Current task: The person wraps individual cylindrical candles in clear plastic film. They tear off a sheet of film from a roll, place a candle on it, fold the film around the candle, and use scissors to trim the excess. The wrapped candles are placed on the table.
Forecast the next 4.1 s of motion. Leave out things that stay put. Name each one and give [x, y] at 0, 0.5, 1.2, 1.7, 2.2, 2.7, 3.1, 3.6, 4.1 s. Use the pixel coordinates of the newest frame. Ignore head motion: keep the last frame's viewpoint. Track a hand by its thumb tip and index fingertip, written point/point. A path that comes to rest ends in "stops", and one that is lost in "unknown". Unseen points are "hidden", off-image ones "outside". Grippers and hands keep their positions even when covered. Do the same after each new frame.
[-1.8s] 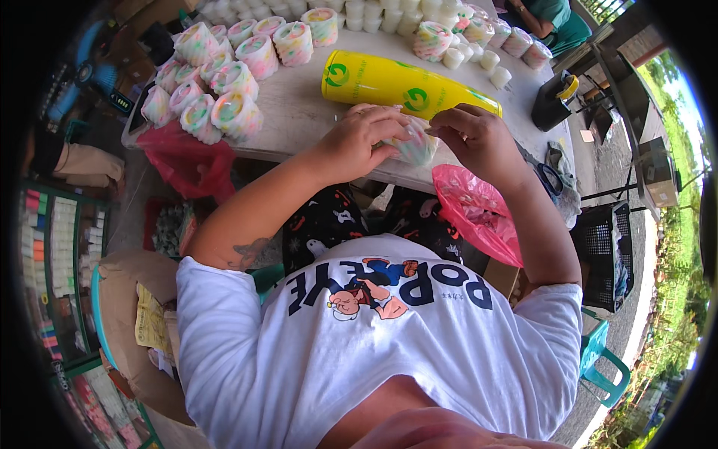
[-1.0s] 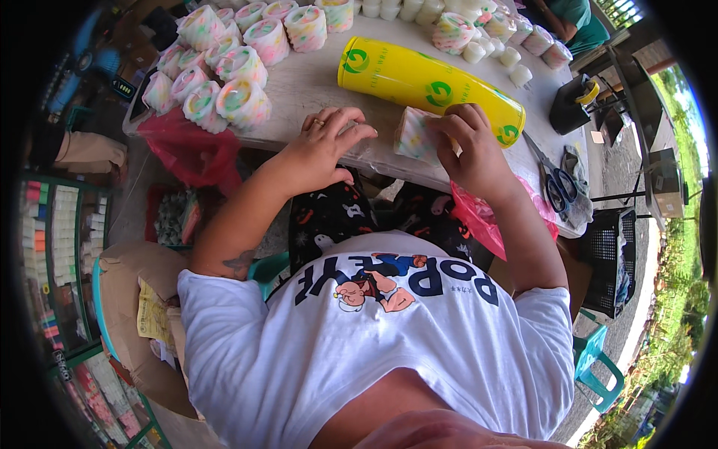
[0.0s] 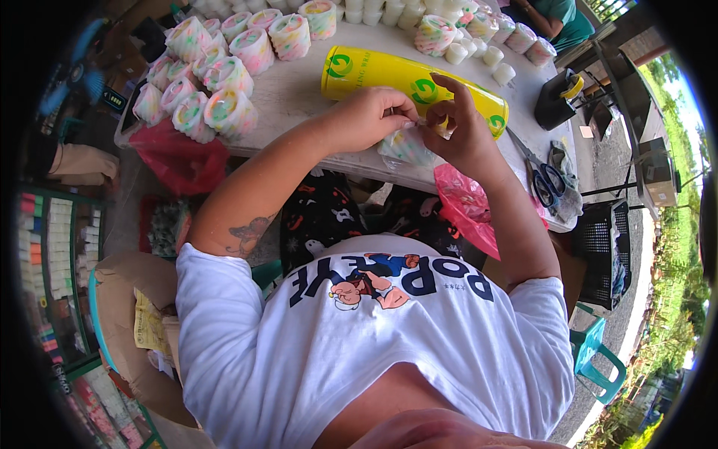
pastel multicolored cylindrical candle: [406, 144] [412, 143] [414, 141] [411, 144] [408, 139] [404, 136] [412, 139] [412, 122] [405, 118]
yellow roll of cling film: [415, 86] [415, 86] [415, 86] [415, 86] [415, 86] [415, 86] [415, 86] [414, 70] [421, 67]
left hand: [406, 123]/[412, 119] [405, 124]/[414, 97] [400, 149]/[419, 124] [401, 134]/[424, 125] [394, 181]/[418, 122] [401, 171]/[417, 121] [405, 131]/[413, 121] [405, 96]/[398, 97] [408, 76]/[398, 89]
right hand: [425, 131]/[433, 80] [430, 117]/[421, 90] [419, 118]/[407, 90] [434, 128]/[437, 107] [425, 136]/[432, 121] [417, 153]/[415, 139] [419, 150]/[428, 122] [408, 145]/[414, 94] [395, 140]/[405, 95]

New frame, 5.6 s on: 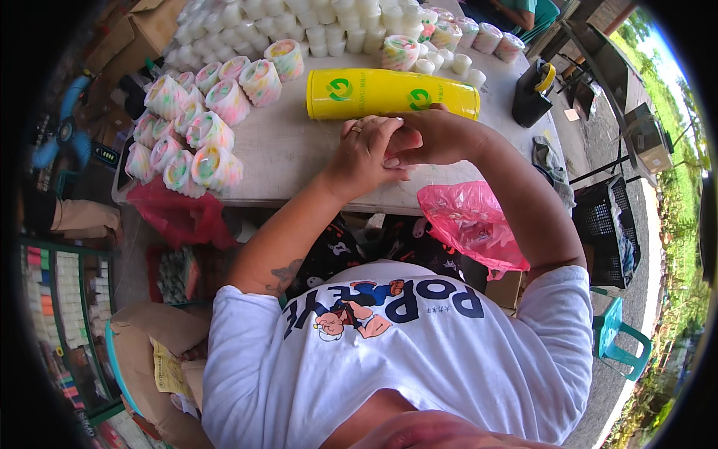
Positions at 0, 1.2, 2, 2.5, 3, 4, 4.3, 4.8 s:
pastel multicolored cylindrical candle: [395, 152] [402, 156] [400, 160] [405, 162] [409, 165] [399, 185] [400, 185] [401, 176]
black-handled scissors: hidden hidden [548, 169] [470, 143] [406, 119] [522, 181] stops
left hand: [405, 176]/[400, 124] [397, 182]/[391, 135] [397, 184]/[395, 134] [398, 185]/[399, 135] [405, 186]/[407, 134] [396, 210]/[398, 169] [397, 212]/[400, 168] [411, 191]/[406, 148]
right hand: [395, 162]/[390, 135] [443, 89]/[445, 69] [549, 191]/[548, 172] [466, 160]/[478, 153] [401, 142]/[422, 124] [455, 148]/[459, 136] [427, 140]/[428, 152] [412, 187]/[414, 160]

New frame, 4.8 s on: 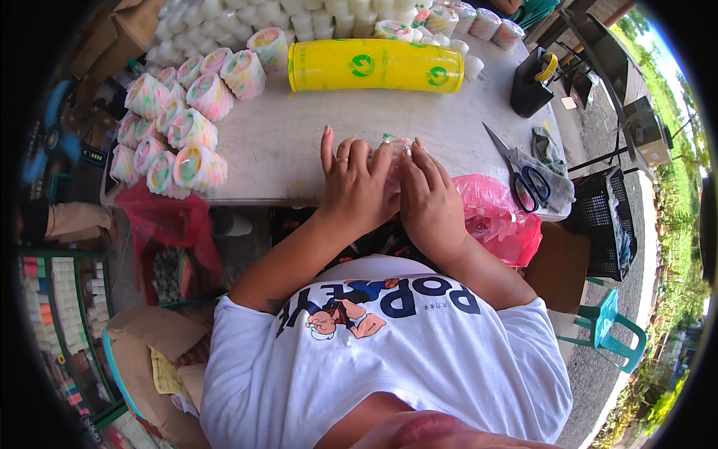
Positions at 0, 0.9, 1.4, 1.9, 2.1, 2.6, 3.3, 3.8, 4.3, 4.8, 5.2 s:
pastel multicolored cylindrical candle: [394, 171] [395, 173] [399, 175] [399, 170] [401, 166] [403, 162] [396, 160] [399, 161] [405, 162] [411, 169] [388, 192]
left hand: [404, 185]/[399, 141] [396, 195]/[412, 151] [406, 191]/[412, 139] [401, 201]/[413, 160] [405, 196]/[415, 159] [408, 192]/[412, 155] [414, 189]/[411, 158] [412, 186]/[398, 140] [399, 187]/[406, 152] [367, 219]/[361, 129] [348, 154]/[380, 157]
right hand: [405, 182]/[407, 153] [431, 155]/[433, 160] [410, 188]/[411, 161] [546, 102]/[552, 93] [546, 75]/[547, 89] [531, 105]/[531, 107] [420, 148]/[416, 146] [412, 156]/[440, 163] [438, 183]/[443, 111] [425, 193]/[410, 136] [394, 217]/[400, 161]

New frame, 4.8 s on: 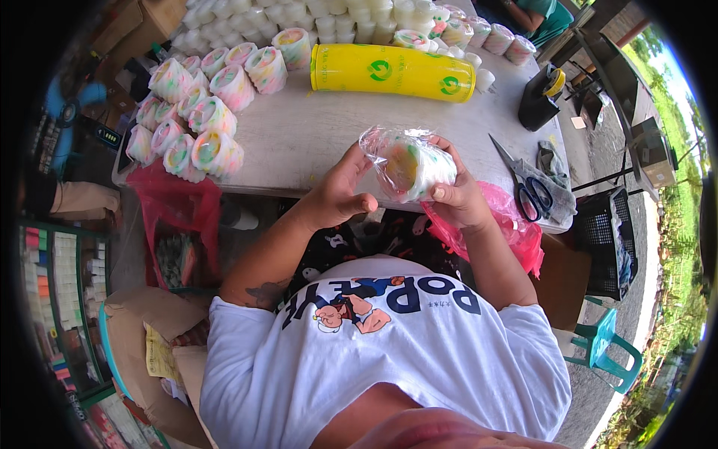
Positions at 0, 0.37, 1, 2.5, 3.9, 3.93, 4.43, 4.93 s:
pastel multicolored cylindrical candle: [420, 169] [398, 189] [407, 186] [430, 175] [436, 169] [436, 168] [420, 161] [407, 171]
left hand: [376, 210]/[375, 129] [363, 149]/[392, 156] [385, 154]/[376, 148] [409, 145]/[392, 141] [411, 194]/[424, 162] [413, 197]/[425, 163] [406, 194]/[403, 153] [412, 203]/[395, 157]
right hand: [432, 192]/[421, 140] [400, 214]/[410, 163] [435, 154]/[390, 193] [475, 162]/[402, 173] [439, 189]/[421, 139] [440, 190]/[421, 138] [426, 195]/[422, 133] [537, 99]/[549, 91]

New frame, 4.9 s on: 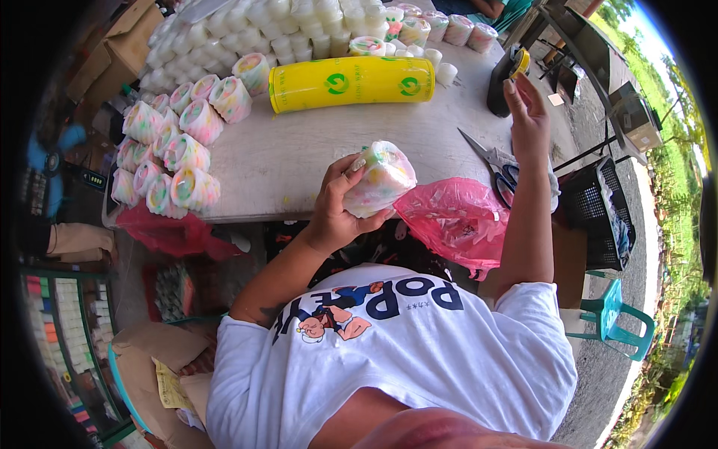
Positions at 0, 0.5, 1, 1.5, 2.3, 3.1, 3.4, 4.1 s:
pastel multicolored cylindrical candle: [379, 178] [386, 179] [383, 162] [370, 150] [461, 28] [455, 38] stops
pastel multicolored cylindrical candle: [414, 31] [414, 31] [414, 31] [414, 31] [414, 31] [420, 31] [438, 15] [393, 169]
left hand: [388, 210]/[362, 168] [392, 209]/[379, 170] [385, 191]/[380, 159] [371, 181]/[371, 152] [361, 192]/[331, 129] [338, 187]/[330, 159] [337, 187]/[330, 157] [390, 157]/[390, 150]
right hand: [504, 86]/[517, 76] [517, 82]/[517, 83] [439, 139]/[435, 146] [387, 151]/[405, 153] [455, 41]/[463, 8] [417, 48]/[427, 19] [433, 32]/[441, 0] [404, 194]/[379, 136]

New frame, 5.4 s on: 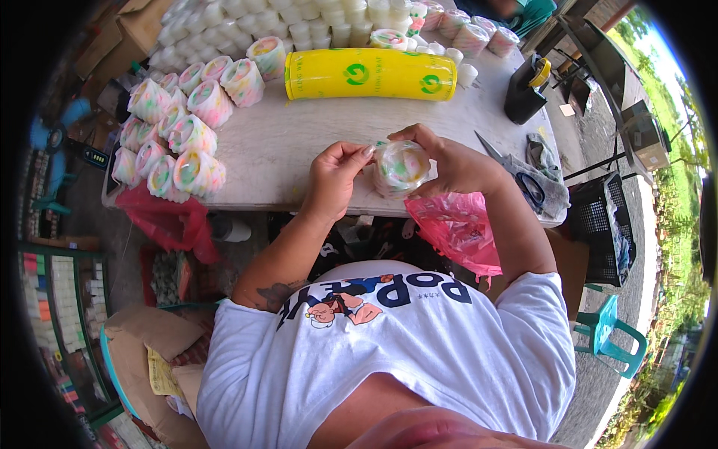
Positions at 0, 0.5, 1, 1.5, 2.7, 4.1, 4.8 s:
pastel multicolored cylindrical candle: [401, 167] [399, 167] [405, 166] [405, 166] [410, 166] [406, 177] [451, 16]
left hand: [368, 151]/[370, 151] [372, 144]/[370, 143] [379, 144]/[377, 146] [375, 146]/[375, 146] [382, 145]/[382, 151] [396, 184]/[390, 147] [370, 165]/[349, 118]
right hand: [415, 198]/[394, 137] [539, 80]/[540, 91] [535, 104]/[538, 104] [533, 93]/[529, 100] [387, 139]/[387, 137] [406, 171]/[403, 133] [440, 19]/outside

